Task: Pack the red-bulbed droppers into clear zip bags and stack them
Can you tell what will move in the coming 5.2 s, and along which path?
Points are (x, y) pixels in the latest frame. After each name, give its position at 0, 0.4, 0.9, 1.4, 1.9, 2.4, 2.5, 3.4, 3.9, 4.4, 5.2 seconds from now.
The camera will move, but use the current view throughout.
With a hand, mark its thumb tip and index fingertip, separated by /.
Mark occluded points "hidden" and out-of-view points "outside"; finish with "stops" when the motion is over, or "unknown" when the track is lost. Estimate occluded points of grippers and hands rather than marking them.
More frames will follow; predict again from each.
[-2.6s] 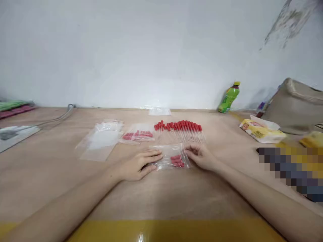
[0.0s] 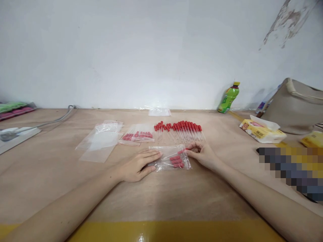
clear zip bag: (170, 157) (170, 157) (171, 158) (171, 158) (170, 158) (170, 158) (170, 158) (169, 156) (169, 156) (170, 157) (150, 126)
red-bulbed dropper: (175, 155) (172, 155) (168, 156) (168, 156) (168, 156) (168, 156) (168, 156) hidden hidden hidden hidden
red-bulbed dropper: hidden hidden hidden (186, 125) (192, 140) (192, 142) (184, 148) (172, 150) (167, 153) (168, 153) hidden
right hand: (185, 152)/(188, 151) (182, 152)/(179, 153) (169, 133)/(169, 129) (184, 127)/(187, 116) (192, 140)/(200, 135) (194, 140)/(198, 139) (189, 146)/(191, 144) (181, 146)/(180, 148) (178, 149)/(180, 151) (180, 147)/(181, 147) (157, 123)/(159, 121)

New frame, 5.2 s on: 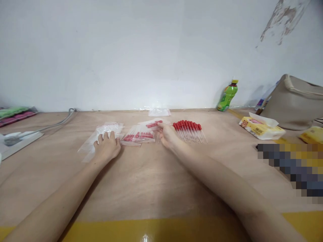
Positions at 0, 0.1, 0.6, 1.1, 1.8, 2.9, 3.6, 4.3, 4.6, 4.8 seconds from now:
clear zip bag: (150, 126) (144, 130) (145, 133) (145, 133) (144, 131) (142, 133) stops
clear zip bag: (100, 145) (99, 145) (99, 142) (159, 166) (160, 167) (160, 167) (163, 160) (164, 160) stops
zip bag filled with droppers: (130, 136) (130, 136) (130, 136) (130, 136) (128, 134) (123, 136) stops
red-bulbed dropper: hidden hidden hidden hidden (185, 141) (190, 147) (174, 160) (171, 164) (166, 164) (167, 165)
left hand: (118, 137)/(114, 134) (117, 137)/(107, 137) (111, 137)/(109, 140) (164, 176)/(171, 160) (145, 137)/(149, 134) (150, 149)/(157, 137) (165, 169)/(167, 151) (155, 171)/(163, 155) (156, 170)/(164, 158) (155, 171)/(164, 160)
right hand: (157, 124)/(159, 122) (150, 126)/(151, 124) (168, 135)/(168, 137) (163, 129)/(166, 122) (183, 141)/(188, 126) (189, 146)/(194, 134) (180, 164)/(180, 160) (180, 165)/(178, 164) (175, 162)/(181, 164) (179, 156)/(186, 166)

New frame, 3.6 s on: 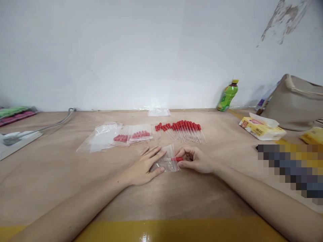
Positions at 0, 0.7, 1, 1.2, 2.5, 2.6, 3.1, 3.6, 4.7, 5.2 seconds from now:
clear zip bag: (161, 161) (163, 160) (163, 159) (164, 158) (168, 159) stops
red-bulbed dropper: (173, 161) (169, 165) (165, 165) stops
red-bulbed dropper: hidden hidden hidden hidden (160, 130) (162, 127) (194, 143) (177, 156) (166, 162) (166, 162)
left hand: (163, 169)/(166, 151) (153, 172)/(162, 155) (154, 171)/(162, 158) (154, 171)/(163, 160) (154, 167)/(164, 162) (154, 167)/(164, 161) (155, 166)/(164, 157) (156, 170)/(162, 153) (157, 170)/(155, 162) (157, 170)/(153, 163)
right hand: (179, 164)/(178, 160) (179, 166)/(177, 164) (174, 163)/(179, 165) (178, 156)/(185, 167) (156, 128)/(161, 123) (159, 128)/(163, 120) (189, 141)/(198, 133) (185, 159)/(181, 156) (167, 135)/(167, 134) unknown

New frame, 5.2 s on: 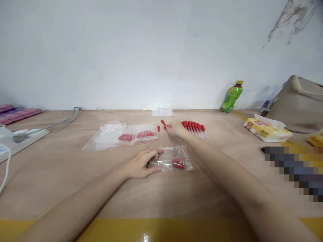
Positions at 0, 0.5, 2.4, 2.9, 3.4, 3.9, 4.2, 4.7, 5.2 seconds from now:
red-bulbed dropper: hidden (200, 142) (170, 159) (170, 159) (170, 159) hidden hidden hidden hidden
red-bulbed dropper: (159, 133) (159, 133) hidden (198, 139) (184, 150) (171, 154) stops
left hand: (161, 169)/(158, 162) (160, 169)/(166, 153) (160, 171)/(167, 156) unknown

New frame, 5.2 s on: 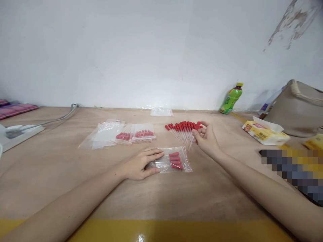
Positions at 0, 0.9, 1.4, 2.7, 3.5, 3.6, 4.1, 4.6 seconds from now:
clear zip bag: (171, 159) (172, 159) (171, 159) (170, 158) (163, 125) (154, 131) stops
clear zip bag: hidden hidden hidden (107, 134) (107, 134) (107, 134) (107, 131) (112, 124)
red-bulbed dropper: (173, 136) (182, 149) (174, 154) (167, 153) hidden hidden hidden hidden
left hand: (158, 171)/(166, 154) (158, 170)/(165, 150) (158, 170)/(165, 150) (159, 170)/(165, 151) (147, 146)/(147, 135) (142, 141)/(143, 132) (113, 134)/(107, 135) (117, 127)/(120, 130)

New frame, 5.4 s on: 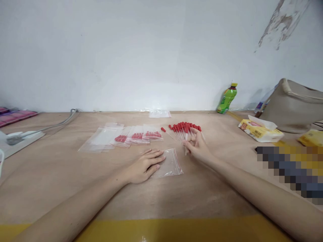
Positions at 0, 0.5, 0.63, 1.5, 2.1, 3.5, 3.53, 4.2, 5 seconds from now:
red-bulbed dropper: (186, 139) (187, 149) (185, 150) (175, 161) (170, 161) (168, 166) stops
red-bulbed dropper: (167, 133) (167, 133) (167, 133) (167, 133) (167, 133) (167, 133) (167, 133) (193, 142) (171, 160)
left hand: (159, 166)/(168, 157) (163, 171)/(168, 153) (163, 171)/(168, 153) (165, 169)/(169, 152) (160, 172)/(166, 158) (160, 169)/(167, 160) stops
right hand: (182, 140)/(189, 129) (186, 144)/(186, 148) (185, 149)/(187, 148) (181, 164)/(181, 161) (177, 158)/(181, 157) (169, 134)/(169, 132) (168, 133)/(168, 131) (192, 137)/(197, 127) (180, 160)/(180, 159)

